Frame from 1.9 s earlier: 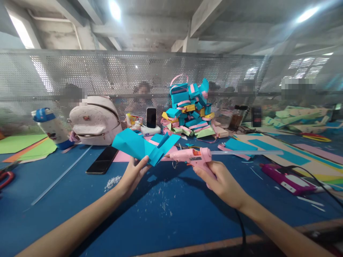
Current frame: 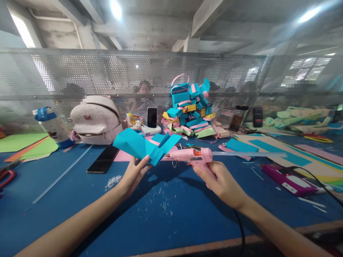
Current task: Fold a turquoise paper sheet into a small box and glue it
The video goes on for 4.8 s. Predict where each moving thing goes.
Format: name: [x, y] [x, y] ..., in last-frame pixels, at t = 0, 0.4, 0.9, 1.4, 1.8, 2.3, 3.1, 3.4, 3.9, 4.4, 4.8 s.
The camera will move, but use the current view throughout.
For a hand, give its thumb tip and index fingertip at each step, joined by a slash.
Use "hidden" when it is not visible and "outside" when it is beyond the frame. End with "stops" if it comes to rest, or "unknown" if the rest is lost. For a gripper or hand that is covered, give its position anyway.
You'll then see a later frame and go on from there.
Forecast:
folded turquoise paper sheet: [146, 147] [146, 147] [145, 147] [144, 147] [145, 147] [145, 147] [152, 152] [157, 152] [158, 152] [161, 149] [160, 162]
pink hot glue gun: [196, 156] [198, 154] [195, 158] [214, 141] [231, 149] [234, 153] [238, 153] stops
left hand: [149, 154]/[145, 145] [148, 153]/[145, 145] [148, 153]/[145, 147] [147, 153]/[145, 149] [147, 153]/[144, 148] [147, 153]/[145, 146] [152, 157]/[153, 148] unknown
right hand: [194, 166]/[195, 177] [196, 165]/[203, 176] [194, 168]/[198, 178] [212, 151]/[212, 153] [229, 155]/[229, 158] [236, 160]/[244, 164] [176, 165]/[177, 165] [178, 167]/[177, 167] [178, 167]/[178, 168] [178, 167]/[178, 168] [176, 172]/[174, 172]

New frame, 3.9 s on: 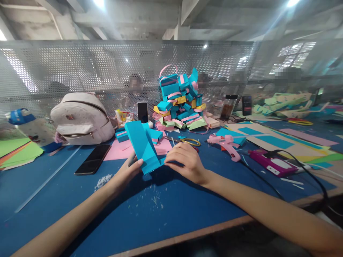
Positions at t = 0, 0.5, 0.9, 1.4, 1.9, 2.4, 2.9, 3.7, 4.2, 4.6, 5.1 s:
folded turquoise paper sheet: [146, 148] [148, 146] [146, 159] [149, 163] [148, 166] [148, 166] [148, 166] [149, 167] [150, 160] [151, 148] [147, 149]
right hand: [166, 163]/[166, 163] [166, 162]/[166, 163] [164, 167]/[163, 167] [164, 168]/[163, 168] [164, 169]/[163, 169] [164, 169]/[163, 169] [164, 170]/[162, 169] [163, 170]/[160, 171] [165, 163]/[164, 164] [166, 159]/[167, 160] [164, 163]/[165, 165]

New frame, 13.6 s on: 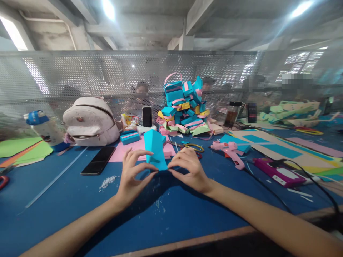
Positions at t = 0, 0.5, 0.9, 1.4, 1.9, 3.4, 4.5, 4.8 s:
left hand: [155, 169]/[157, 170] [156, 169]/[158, 170] [156, 170]/[159, 171] [158, 169]/[160, 171] [160, 170]/[162, 172] [165, 177]/[168, 182] [152, 164]/[155, 164] [152, 164]/[154, 167]
right hand: [169, 167]/[169, 169] [168, 168]/[169, 170] [168, 169]/[168, 170] [168, 169]/[167, 170] [166, 170]/[166, 171] [163, 172]/[163, 173] [171, 159]/[172, 160] [171, 159]/[172, 160]

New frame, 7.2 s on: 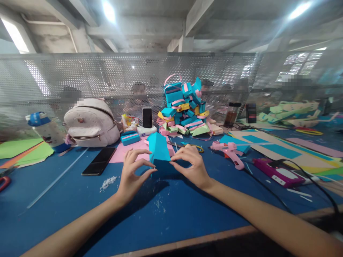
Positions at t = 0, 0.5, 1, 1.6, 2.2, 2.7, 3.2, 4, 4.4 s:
folded turquoise paper sheet: [160, 156] [160, 156] [160, 158] [160, 158] [158, 165] [156, 165] [155, 166] [152, 165] [152, 164]
left hand: [155, 167]/[155, 167] [135, 156]/[133, 160] [113, 171]/[111, 174] [121, 162]/[120, 163] [163, 165]/[165, 166] [159, 168]/[159, 170] [161, 169]/[164, 170] stops
right hand: [171, 160]/[171, 161] [171, 161]/[171, 162] [170, 162]/[170, 163] [170, 162]/[170, 164] [168, 165]/[169, 166] [167, 168]/[168, 169] [166, 171]/[166, 171] stops

